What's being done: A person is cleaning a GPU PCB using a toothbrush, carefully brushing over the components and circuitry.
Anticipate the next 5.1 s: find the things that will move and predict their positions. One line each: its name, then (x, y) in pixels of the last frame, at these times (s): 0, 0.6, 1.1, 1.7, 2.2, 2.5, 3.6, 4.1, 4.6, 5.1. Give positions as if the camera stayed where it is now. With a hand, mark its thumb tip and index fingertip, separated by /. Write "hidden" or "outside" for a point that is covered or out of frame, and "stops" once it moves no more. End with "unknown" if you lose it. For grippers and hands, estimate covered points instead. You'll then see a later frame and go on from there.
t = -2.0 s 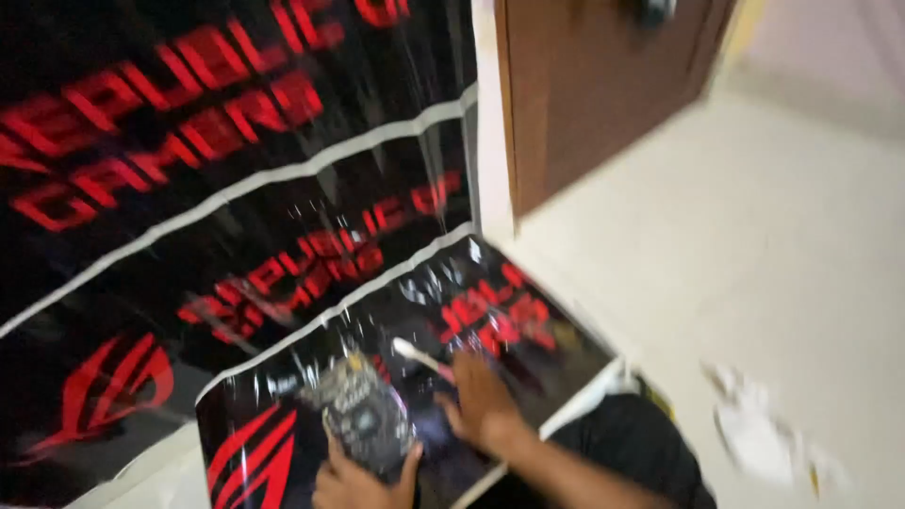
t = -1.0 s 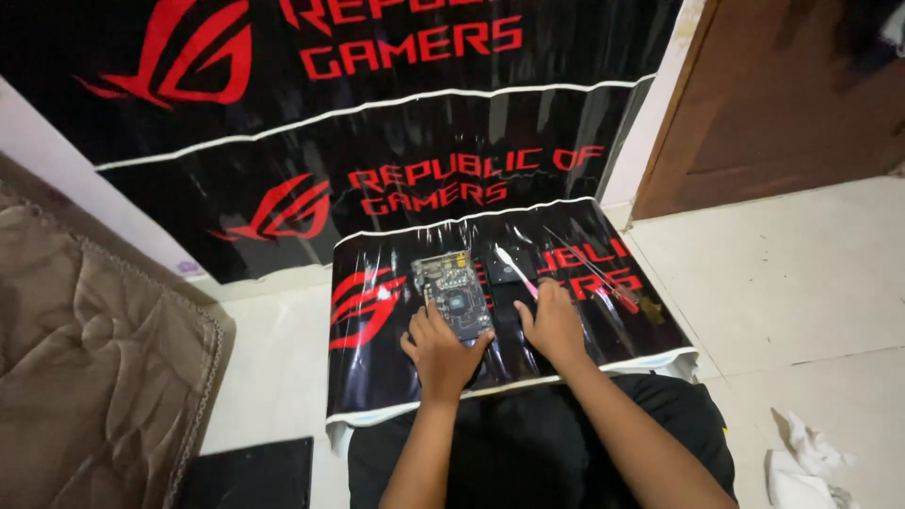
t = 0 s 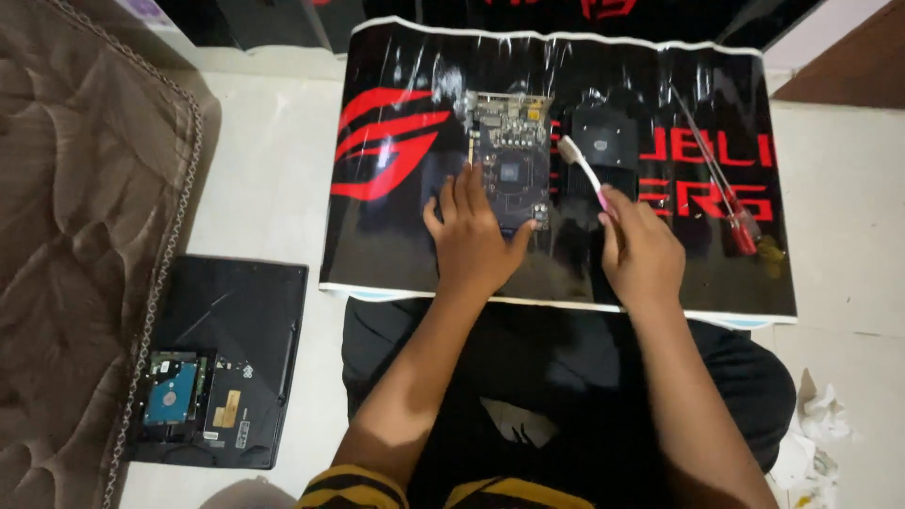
graphics card circuit board: (509, 160) (510, 162) (511, 161) (506, 166) (469, 169) (479, 178) (489, 181) stops
pink and white toothbrush: (593, 180) (603, 144) (571, 190) (566, 198) (576, 188) (565, 193) (563, 186) (553, 209) (565, 196) (570, 224)
left hand: (532, 227)/(478, 167) (542, 230)/(474, 162) (491, 194)/(456, 155) (459, 120)/(465, 108) (400, 160)/(398, 159) (412, 196)/(406, 199) (458, 222)/(456, 152) (450, 212)/(457, 169) (441, 197)/(460, 169) (435, 203)/(458, 169)
right hand: (601, 216)/(601, 192) (590, 190)/(617, 153) (607, 221)/(591, 193) (601, 223)/(584, 201) (597, 218)/(586, 196) (594, 226)/(576, 202) (594, 220)/(573, 195) (589, 237)/(565, 217) (593, 231)/(574, 204) (605, 265)/(577, 230)

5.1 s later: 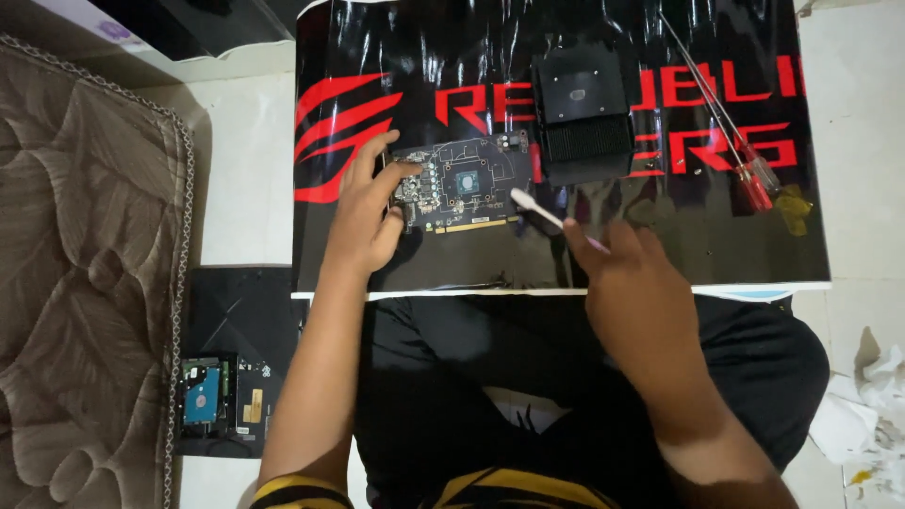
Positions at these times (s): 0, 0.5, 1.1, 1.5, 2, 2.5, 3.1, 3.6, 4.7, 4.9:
graphics card circuit board: (460, 182) (459, 182) (459, 185) (458, 185) (456, 186) (454, 194) (456, 187) (456, 187) (464, 203) (466, 200)
pink and white toothbrush: (554, 221) (544, 177) (541, 187) (543, 161) (535, 174) (514, 179) (506, 175) (508, 175) (543, 207) (536, 210)
left hand: (400, 215)/(422, 173) (397, 216)/(422, 175) (396, 218)/(422, 175) (397, 219)/(420, 175) (392, 218)/(418, 180) (394, 224)/(418, 183) (394, 224)/(417, 183) (394, 223)/(418, 182) (402, 200)/(396, 165) (401, 198)/(399, 155)
right hand: (599, 265)/(562, 227) (584, 230)/(552, 179) (578, 251)/(550, 189) (570, 230)/(554, 168) (566, 244)/(548, 184) (548, 233)/(518, 180) (539, 231)/(512, 181) (535, 239)/(517, 183) (573, 248)/(560, 213) (571, 249)/(550, 215)

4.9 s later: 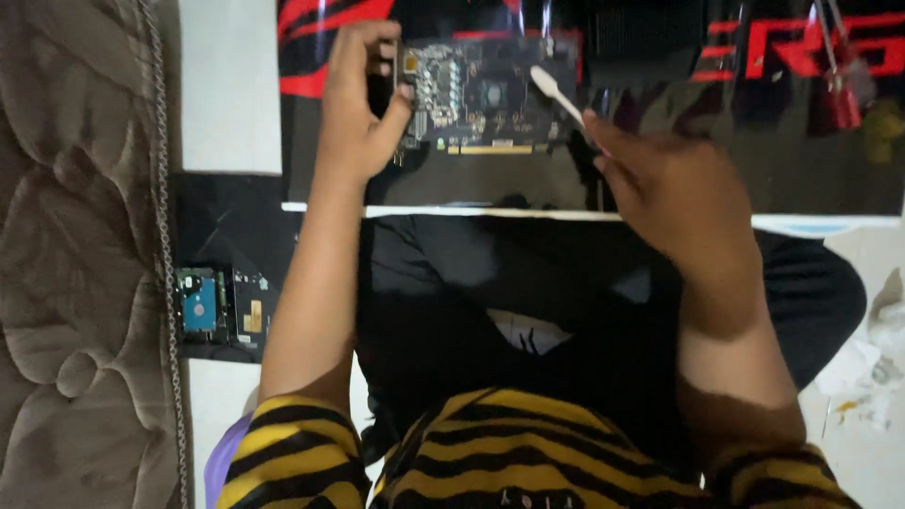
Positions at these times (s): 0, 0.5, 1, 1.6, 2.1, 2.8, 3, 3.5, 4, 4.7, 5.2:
graphics card circuit board: (484, 96) (472, 94) (470, 89) (476, 86) (467, 100) (465, 137) (518, 74) (505, 104) (500, 84) stops
pink and white toothbrush: (574, 110) (567, 126) (547, 129) (504, 155) (519, 167) (540, 180) (639, 98) (636, 98) (630, 79) (569, 135) (592, 107)
left hand: (400, 94)/(395, 31) (427, 99)/(394, 39) (427, 97)/(395, 40) (434, 100)/(401, 38) (417, 154)/(394, 98) (416, 160)/(390, 100) (479, 139)/(435, 21) (474, 223)/(427, 97) (485, 194)/(431, 102) (477, 166)/(419, 71) (477, 166)/(432, 79)
right hand: (614, 164)/(591, 118) (599, 183)/(582, 134) (584, 183)/(569, 135) (549, 206)/(525, 157) (561, 192)/(537, 174) (582, 237)/(551, 184) (661, 173)/(642, 125) (663, 165)/(645, 119) (655, 146)/(636, 92) (613, 187)/(581, 148) (644, 170)/(603, 120)

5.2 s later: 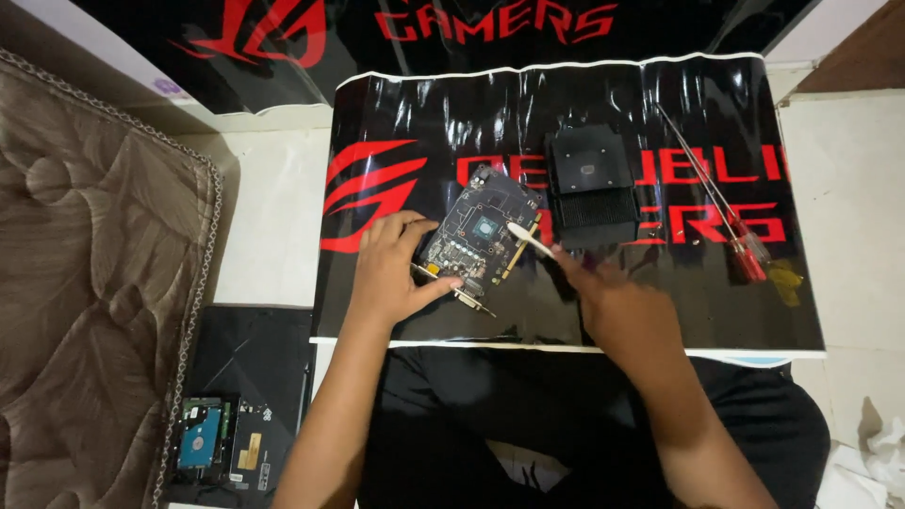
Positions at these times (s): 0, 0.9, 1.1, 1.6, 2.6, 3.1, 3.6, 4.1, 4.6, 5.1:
pink and white toothbrush: (544, 249) (521, 276) (507, 298) (514, 287) (536, 261) (540, 255) (539, 285) (545, 270) (566, 242) (555, 261)
left hand: (466, 284)/(437, 227) (464, 288)/(422, 224) (461, 287)/(405, 234) (468, 292)/(428, 232) (466, 286)/(437, 232) stops
right hand: (584, 292)/(552, 258) (563, 307)/(536, 288) (544, 324)/(526, 314) (552, 325)/(535, 311) (576, 303)/(544, 269) (577, 297)/(548, 262) (581, 316)/(555, 300) (594, 311)/(564, 283) (594, 283)/(576, 253) (586, 300)/(559, 271)

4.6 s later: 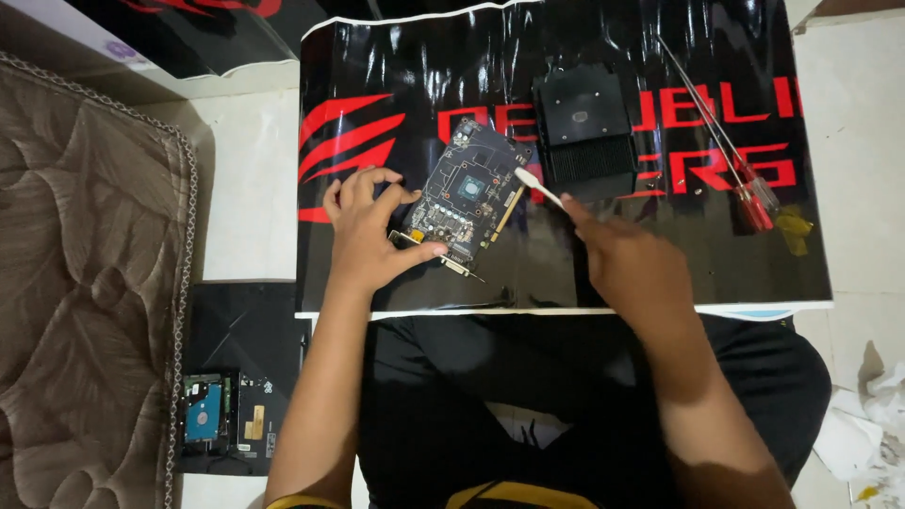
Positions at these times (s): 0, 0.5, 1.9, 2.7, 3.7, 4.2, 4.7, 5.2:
pink and white toothbrush: (553, 198) (541, 219) (516, 246) (497, 273) (489, 255) (486, 263) (486, 262) (492, 256)
left hand: (451, 252)/(418, 203) (449, 252)/(417, 204) (449, 256)/(418, 206) (452, 257)/(419, 207) (453, 263)/(420, 206) (450, 253)/(418, 206) (446, 245)/(424, 200) (426, 222)/(424, 191)
right hand: (583, 241)/(564, 210) (576, 260)/(547, 230) (563, 304)/(532, 251) (549, 313)/(511, 279) (539, 293)/(501, 259) (534, 300)/(495, 265) (534, 299)/(497, 266) (538, 299)/(503, 256)

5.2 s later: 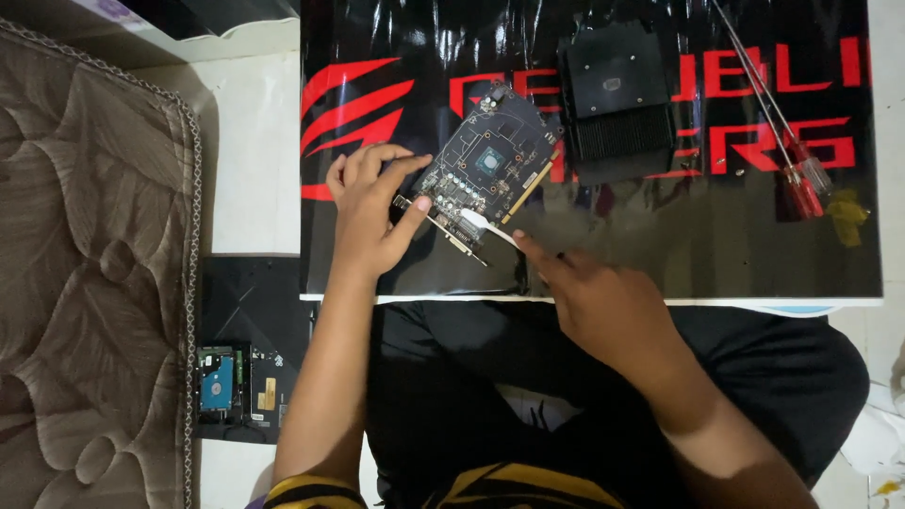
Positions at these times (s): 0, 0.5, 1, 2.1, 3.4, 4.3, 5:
pink and white toothbrush: (505, 235) (501, 240) (654, 92) hidden (601, 120) (620, 139) (635, 137)
black GPU heatsink: (617, 100) (617, 100) (617, 100) (594, 24) (597, 37) stops
right hand: (554, 281)/(516, 235) (552, 282)/(515, 239) (595, 167)/(677, 163) (625, 95)/(648, 7) (623, 189)/(653, 144) (627, 194)/(675, 146) (615, 198)/(685, 170)

